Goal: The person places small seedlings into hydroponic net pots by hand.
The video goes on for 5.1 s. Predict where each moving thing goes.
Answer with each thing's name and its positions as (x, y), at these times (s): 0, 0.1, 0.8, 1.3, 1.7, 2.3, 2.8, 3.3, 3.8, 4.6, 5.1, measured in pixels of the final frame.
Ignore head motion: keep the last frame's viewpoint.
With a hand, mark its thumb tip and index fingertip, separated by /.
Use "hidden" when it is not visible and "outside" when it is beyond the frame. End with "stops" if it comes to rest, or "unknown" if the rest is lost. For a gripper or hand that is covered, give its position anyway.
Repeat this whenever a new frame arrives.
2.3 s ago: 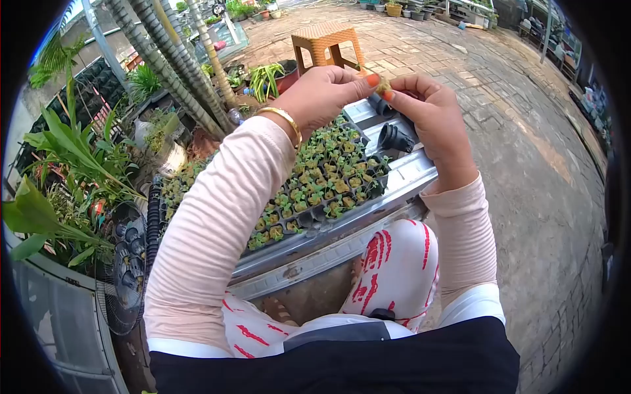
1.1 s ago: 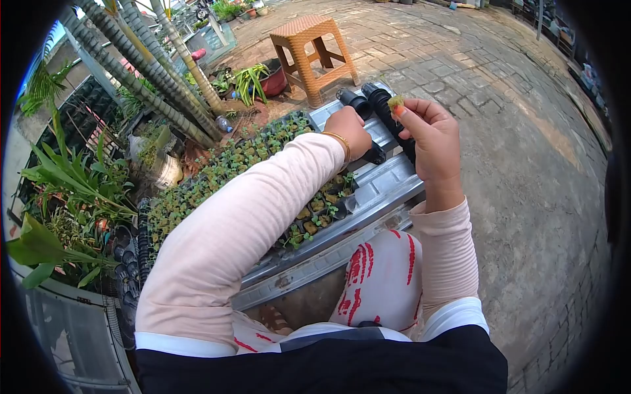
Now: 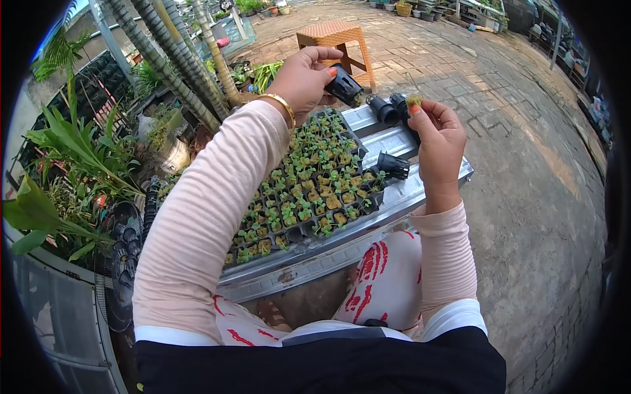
black slotted net pot: (343, 86) (320, 86) (98, 263) (123, 314) (137, 313) (127, 309) (136, 313) (137, 315) (119, 287) (134, 251) (144, 238)
seedling in rockwool plug: (414, 100) (401, 98) (207, 174) (112, 300) (128, 315) (122, 309) (123, 308) (129, 299) (127, 283) (150, 244) (155, 236)
thin wooden stick: (414, 86) (398, 81) (184, 212) (101, 292) (118, 305) (113, 301) (116, 302) (117, 287) (112, 267) hidden hidden
left hand: (335, 70)/(342, 58) (309, 71)/(317, 59) (86, 275)/(85, 259) (116, 322)/(111, 305) (124, 312)/(127, 301) (120, 313)/(114, 299) (124, 317)/(122, 303) (121, 323)/(118, 304) (106, 296)/(104, 276) (124, 253)/(122, 233) (138, 239)/(133, 218)
right hand: (415, 107)/(417, 101) (404, 106)/(406, 100) (212, 186)/(211, 166) (116, 305)/(114, 295) (132, 318)/(132, 311) (124, 312)/(124, 303) (125, 312)/(126, 303) (135, 303)/(131, 294) (137, 284)/(127, 280) (166, 248)/(151, 243) (170, 240)/(157, 234)

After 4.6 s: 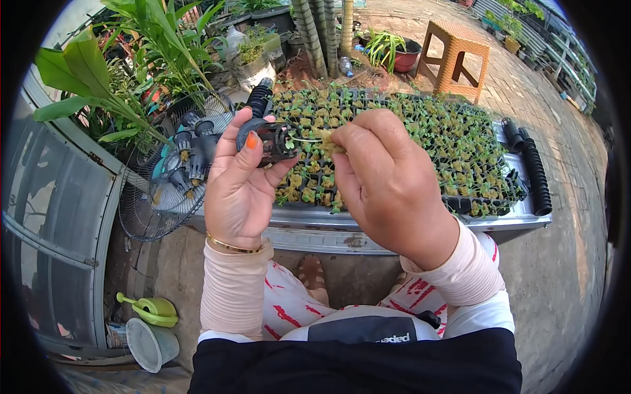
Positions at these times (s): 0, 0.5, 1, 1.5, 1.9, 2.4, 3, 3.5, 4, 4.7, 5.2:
black slotted net pot: (269, 142) (307, 131) (330, 119) (357, 115) (368, 113) (370, 105) (374, 102) (385, 107) (395, 100) (445, 110) (441, 91)
seedling in rockwool plug: (329, 143) (346, 136) (369, 120) (393, 119) (399, 119) (400, 114) (412, 110) (420, 117) (425, 114) (441, 113) (418, 115)
thin wooden stick: hidden hidden (374, 93) (385, 88) (393, 85) (392, 83) (405, 68) (411, 77) (428, 69) hidden hidden
left hand: (250, 138)/(249, 111) (297, 128)/(286, 99) (322, 113)/(311, 87) (349, 110)/(337, 83) (362, 107)/(350, 79) (369, 100)/(354, 73) (372, 83)/(364, 72) (388, 91)/(374, 74) (412, 105)/(381, 53) (414, 140)/(405, 95) (395, 107)/(424, 111)
right hand: (350, 159)/(343, 142) (365, 152)/(360, 134) (383, 135)/(384, 120) (406, 131)/(410, 118) (413, 126)/(413, 118) (412, 122)/(417, 116) (422, 127)/(427, 101) (427, 125)/(430, 110) (431, 140)/(437, 103) (431, 139)/(438, 99) (435, 126)/(429, 86)

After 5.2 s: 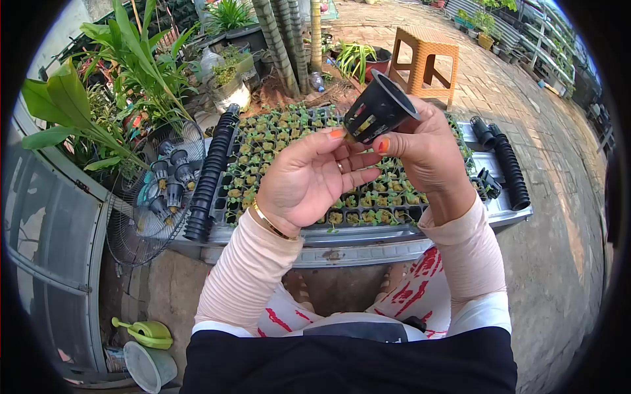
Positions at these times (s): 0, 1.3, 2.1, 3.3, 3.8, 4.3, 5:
black slotted net pot: (378, 108) (172, 132) (174, 199) hidden hidden hidden hidden
seedling in rockwool plug: (355, 136) hidden (180, 215) hidden hidden hidden hidden
black slotted net pot: hidden hidden hidden (482, 181) (509, 145) (473, 102) (228, 91)
black slotted net pot: (490, 184) hidden hidden (495, 186) (524, 153) (496, 164) (477, 160)
left hand: (333, 131)/(363, 130) (164, 132)/(172, 124) (177, 206)/(172, 214) (479, 168)/(485, 156) (500, 161)/(510, 134) (465, 116)/(468, 94) (223, 102)/(234, 98)
right hand: (373, 144)/(367, 105) (190, 164)/(205, 139) (185, 188)/(190, 171) (486, 199)/(491, 176) (515, 166)/(522, 147) (503, 173)/(497, 154) (441, 100)/(434, 93)

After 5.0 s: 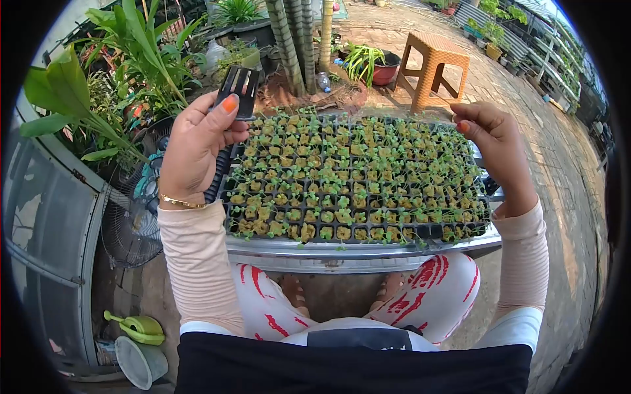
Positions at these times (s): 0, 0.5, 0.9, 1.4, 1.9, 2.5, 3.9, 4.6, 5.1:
black slotted net pot: (238, 92) (170, 153) (169, 151) (171, 154) (173, 157) (173, 156) hidden hidden hidden
seedling in rockwool plug: hidden hidden hidden hidden hidden hidden (233, 122) (247, 101) (264, 78)
left hand: (232, 105)/(244, 99) (156, 157)/(161, 135) (166, 155)/(160, 136) (168, 158)/(160, 141) (172, 159)/(162, 142) (172, 159)/(163, 142) (219, 127)/(214, 121) (235, 122)/(235, 120) (248, 81)/(246, 71)
right hand: (461, 119)/(454, 111) (283, 118)/(273, 117) (258, 86)/(255, 89) (248, 102)/(245, 105) (246, 107)/(247, 107) (235, 108)/(236, 107) (261, 103)/(261, 103) (268, 96)/(266, 98) (288, 71)/(294, 79)

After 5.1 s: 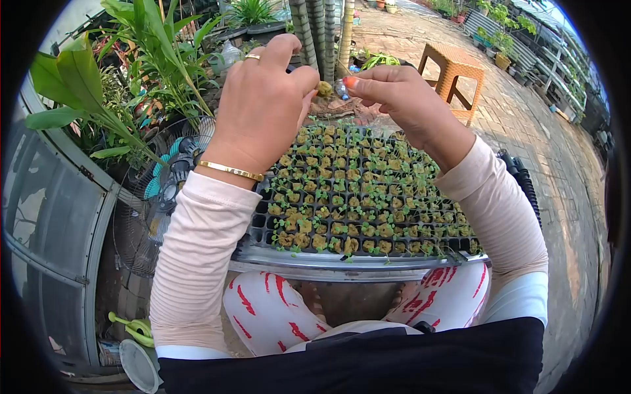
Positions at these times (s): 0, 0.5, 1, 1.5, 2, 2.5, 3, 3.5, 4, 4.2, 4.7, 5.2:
black slotted net pot: hidden (410, 106) (353, 166) (366, 185) (384, 198) (382, 197) (393, 198) (403, 197) (407, 198) (412, 201) (415, 196) (416, 202)
seedling in rockwool plug: (324, 90) (453, 120) (450, 184) (434, 215) (442, 217) (441, 219) (429, 211) (432, 207) (430, 208) (432, 209) (434, 198) (432, 209)
thin wooden stick: hidden hidden (467, 143) (432, 172) (443, 178) (447, 179) (436, 170) (439, 162) (431, 174) (430, 174) (439, 163) (423, 181)
left hand: (307, 91)/(306, 80) (434, 119)/(447, 97) (335, 158)/(352, 121) (352, 178)/(362, 136) (376, 196)/(379, 145) (374, 193)/(372, 145) (393, 202)/(380, 148) (407, 203)/(380, 149) (409, 208)/(388, 161) (413, 212)/(393, 164) (413, 215)/(386, 154) (415, 216)/(394, 161)
right hand: (347, 85)/(347, 92) (460, 129)/(443, 121) (457, 197)/(469, 178) (449, 232)/(449, 206) (455, 233)/(460, 212) (450, 231)/(463, 216) (436, 224)/(445, 205) (437, 218)/(442, 197) (442, 218)/(446, 212) (440, 217)/(445, 213) (444, 219)/(445, 197) (442, 218)/(446, 214)

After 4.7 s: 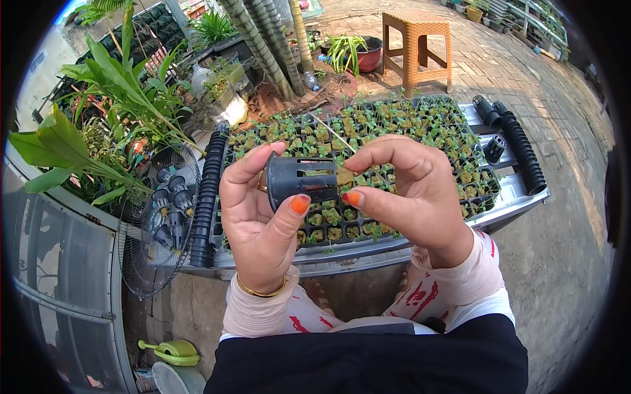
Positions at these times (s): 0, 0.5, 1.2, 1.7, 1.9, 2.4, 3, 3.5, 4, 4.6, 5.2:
black slotted net pot: (303, 180) (315, 185) (330, 193) (338, 150) (334, 151) (321, 153) (206, 158) (131, 215) (161, 259) hidden hidden
seedling in rockwool plug: (344, 175) (349, 188) (328, 186) (337, 143) (333, 143) (326, 150) (203, 154) hidden hidden hidden hidden
thin wooden stick: (333, 133) (322, 159) (327, 113) hidden hidden hidden hidden hidden hidden hidden hidden
left hand: (298, 203)/(260, 145) (315, 202)/(279, 148) (339, 209)/(289, 170) (336, 194)/(304, 147) (322, 189)/(306, 164) (308, 186)/(299, 167) (226, 185)/(201, 134) (130, 221)/(131, 209) (161, 258)/(161, 251) (189, 190)/(184, 169) (503, 152)/(497, 127)
right hand: (357, 197)/(357, 170) (363, 196)/(364, 191) (358, 219)/(347, 158) (358, 172)/(344, 116) (350, 168)/(336, 119) (333, 168)/(323, 125) (194, 176)/(216, 132) (121, 213)/(135, 206) (154, 256)/(162, 246) (190, 191)/(198, 167) (496, 136)/(502, 123)

